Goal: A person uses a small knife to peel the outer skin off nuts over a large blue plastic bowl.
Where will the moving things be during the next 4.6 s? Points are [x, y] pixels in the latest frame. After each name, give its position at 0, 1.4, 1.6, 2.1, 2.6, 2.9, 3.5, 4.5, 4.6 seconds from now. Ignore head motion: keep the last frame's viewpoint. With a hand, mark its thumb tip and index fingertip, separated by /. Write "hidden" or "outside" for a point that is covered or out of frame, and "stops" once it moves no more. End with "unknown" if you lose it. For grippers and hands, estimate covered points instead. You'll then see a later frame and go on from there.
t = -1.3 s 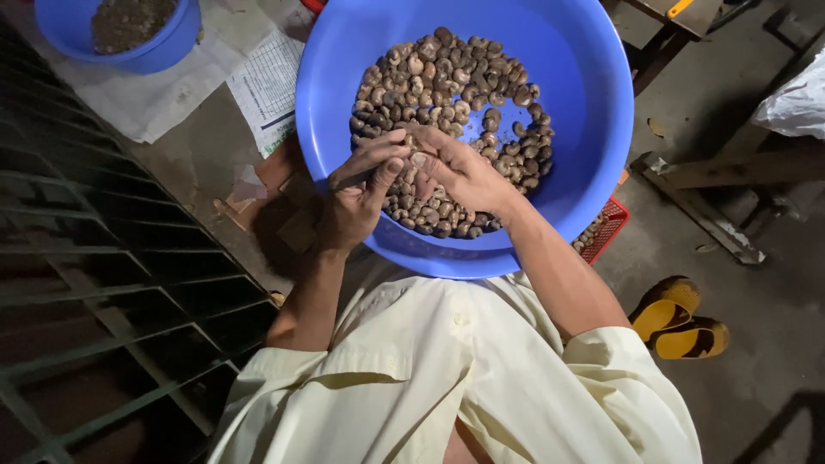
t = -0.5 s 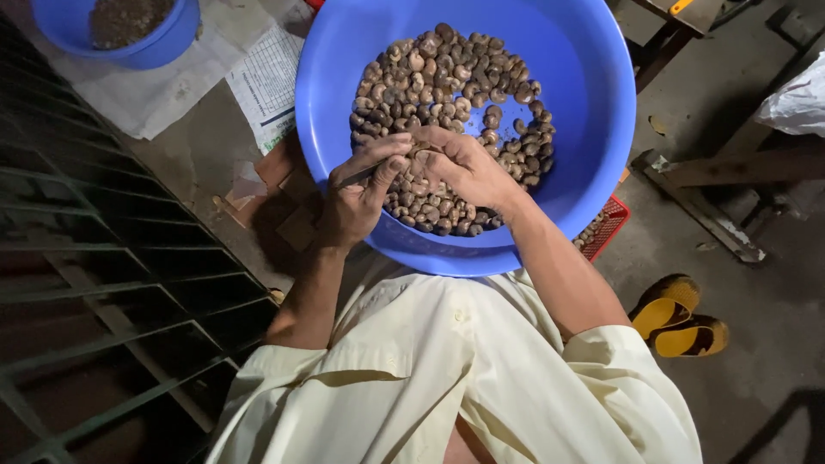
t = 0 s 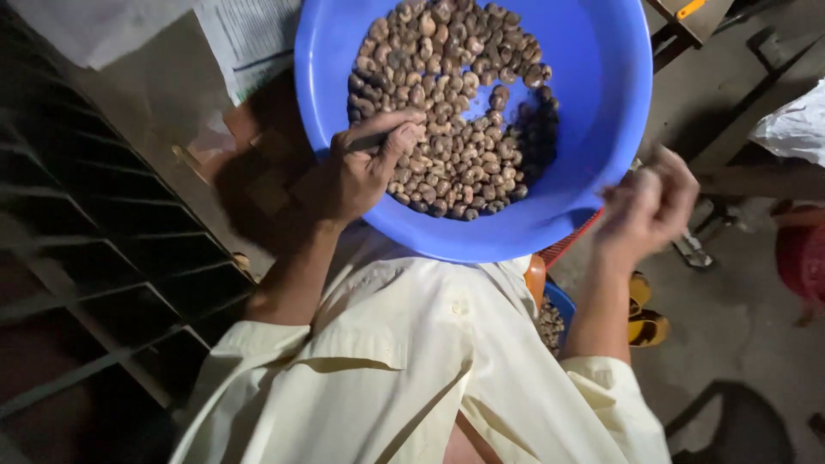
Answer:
small dark knife: [374, 139] [387, 150] [387, 150] [391, 150] [384, 146] [382, 155] stops
brown cashew nut: hidden hidden hidden hidden [468, 126] [444, 127] [444, 134] [442, 147] [449, 146]
left hand: [408, 131]/[422, 116] [434, 142]/[444, 138] [433, 144]/[444, 139] [440, 147]/[448, 140] [425, 138]/[438, 127] [427, 140]/[441, 124] [424, 150]/[438, 136] [425, 151]/[436, 137] [427, 155]/[440, 142]
right hand: [649, 177]/[661, 155] [499, 186]/[512, 165] [484, 168]/[501, 161] [483, 178]/[482, 152] [478, 141]/[470, 116] [447, 138]/[448, 105] [435, 153]/[449, 110] [431, 157]/[448, 126] [430, 156]/[451, 133]

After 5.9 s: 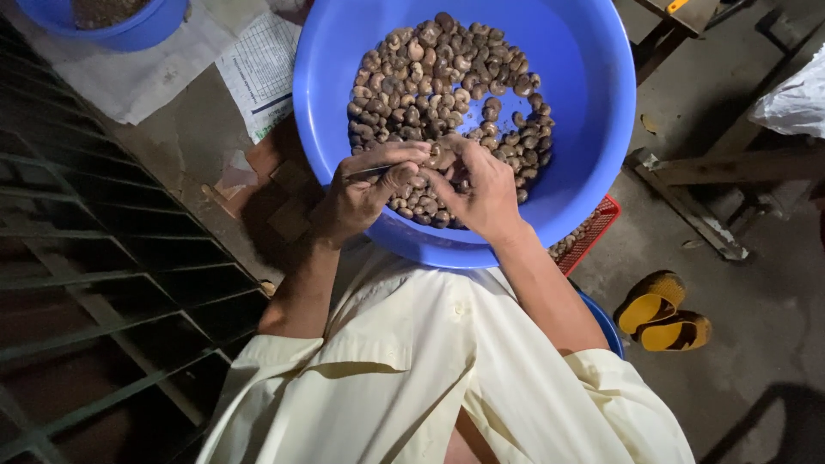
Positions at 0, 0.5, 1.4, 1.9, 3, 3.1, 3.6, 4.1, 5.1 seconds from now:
small dark knife: [374, 170] [381, 177] [374, 172] [375, 172] [383, 171] [385, 171] [385, 171] [383, 173] [388, 179]
left hand: [414, 165]/[428, 153] [425, 173]/[436, 163] [420, 169]/[430, 155] [412, 166]/[424, 155] [422, 162]/[435, 154] [426, 163]/[439, 155] [424, 164]/[436, 157] [418, 170]/[431, 166] [431, 169]/[443, 160]
right hand: [429, 167]/[445, 142] [422, 171]/[438, 153] [434, 173]/[435, 129] [442, 166]/[431, 131] [578, 304]/[582, 312] [586, 300]/[584, 305] [515, 173]/[516, 169] [499, 188]/[495, 172] [452, 188]/[447, 160]

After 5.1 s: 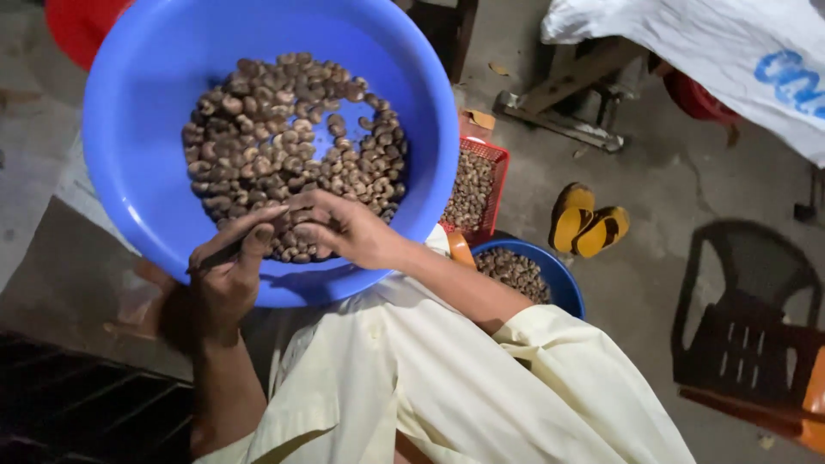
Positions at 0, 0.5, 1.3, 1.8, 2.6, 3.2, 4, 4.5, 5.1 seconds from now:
small dark knife: [224, 253] [240, 250] [259, 243] [253, 244] [244, 253] [230, 253] [231, 254] [232, 256] [232, 262]
brown cashew nut: [285, 219] [302, 213] hidden hidden [303, 215] [294, 213] [295, 224] stops
left hand: [265, 222]/[275, 207] [282, 221]/[288, 209] [297, 224]/[289, 209] [302, 219]/[294, 209] [292, 226]/[295, 216] [282, 228]/[286, 218] [274, 231]/[279, 218] [270, 229]/[279, 219] [275, 240]/[282, 225]
right hand: [302, 226]/[283, 202] [303, 235]/[300, 195] [299, 233]/[289, 192] [301, 231]/[287, 192] [309, 232]/[304, 189] [311, 222]/[297, 189] [302, 236]/[292, 203] [299, 234]/[294, 213] [302, 240]/[300, 214]

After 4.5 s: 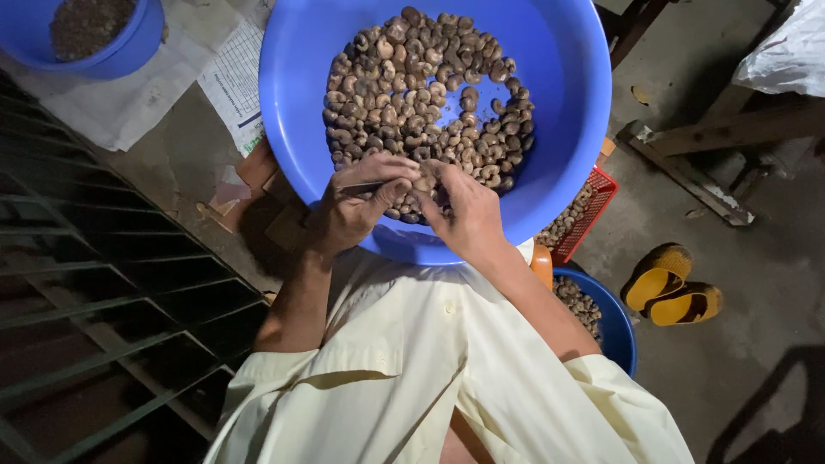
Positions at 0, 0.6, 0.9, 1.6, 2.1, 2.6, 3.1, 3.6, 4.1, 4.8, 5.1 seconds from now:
small dark knife: [366, 187] [364, 192] [359, 193] [361, 191] [356, 177] [366, 171] [350, 169] [352, 166] [343, 166] [345, 166] [327, 167]
left hand: [408, 175]/[417, 169] [409, 187]/[418, 176] [402, 188]/[415, 181] [404, 186]/[417, 176] [398, 168]/[411, 158] [408, 164]/[418, 151] [390, 154]/[404, 142] [381, 159]/[395, 139] [380, 147]/[399, 133] [377, 146]/[395, 127] [369, 149]/[378, 134]
right hand: [419, 190]/[424, 169] [420, 196]/[428, 171] [425, 193]/[439, 172] [428, 191]/[442, 172] [602, 203]/[612, 206] [571, 292]/[584, 292] [476, 127]/[479, 108] [427, 122]/[407, 99] [406, 130]/[403, 104] [412, 133]/[389, 113] [397, 145]/[381, 142]

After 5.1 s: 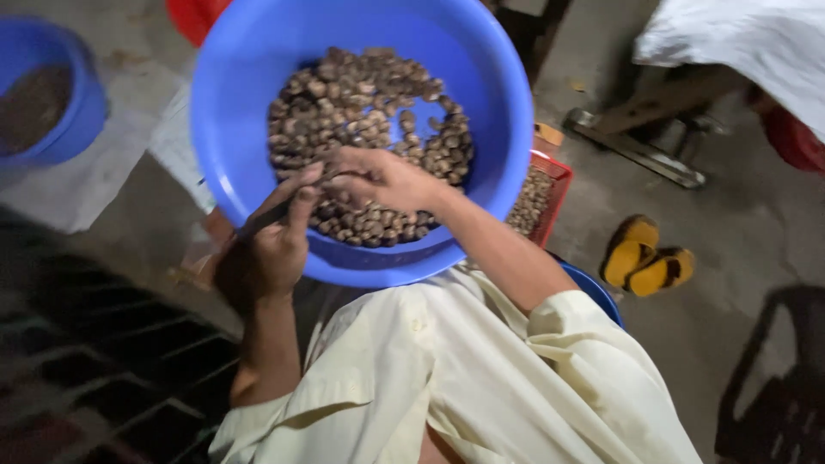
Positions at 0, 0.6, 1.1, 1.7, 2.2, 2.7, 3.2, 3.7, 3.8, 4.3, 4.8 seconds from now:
left hand: [306, 190]/[313, 174] [307, 194]/[315, 179] [307, 198]/[314, 181] [305, 195]/[311, 183] [308, 194]/[315, 182] [307, 196]/[314, 181] [297, 195]/[305, 181] [299, 196]/[305, 180] [290, 197]/[299, 179] [303, 197]/[310, 180] [306, 196]/[317, 180]
right hand: [336, 181]/[321, 180] [332, 186]/[306, 151] [320, 189]/[305, 162] [324, 185]/[304, 155] [324, 192]/[320, 171] [317, 196]/[324, 177] [322, 194]/[316, 168] [324, 191]/[318, 162] [323, 193]/[319, 163] [387, 160]/[393, 135] [540, 256]/[541, 264]

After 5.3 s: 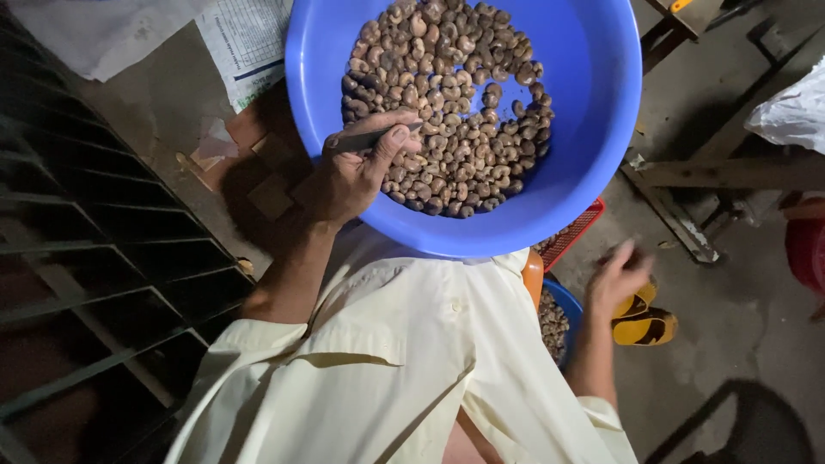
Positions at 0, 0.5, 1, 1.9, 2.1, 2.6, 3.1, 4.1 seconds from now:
small dark knife: [366, 138] [335, 128] [344, 134] [347, 141] [344, 140] [346, 140] [346, 139] [338, 139]
left hand: [405, 127]/[418, 118] [371, 109]/[389, 92] [378, 115]/[398, 98] [388, 123]/[402, 104] [386, 121]/[400, 102] [390, 121]/[403, 107] [391, 121]/[405, 105] [386, 127]/[402, 112]
right hand: [624, 240]/[621, 248] [398, 154]/[400, 137] [416, 151]/[429, 152] [407, 121]/[395, 77] [409, 125]/[403, 80] [405, 120]/[396, 71] [395, 123]/[408, 102] [404, 127]/[413, 99]

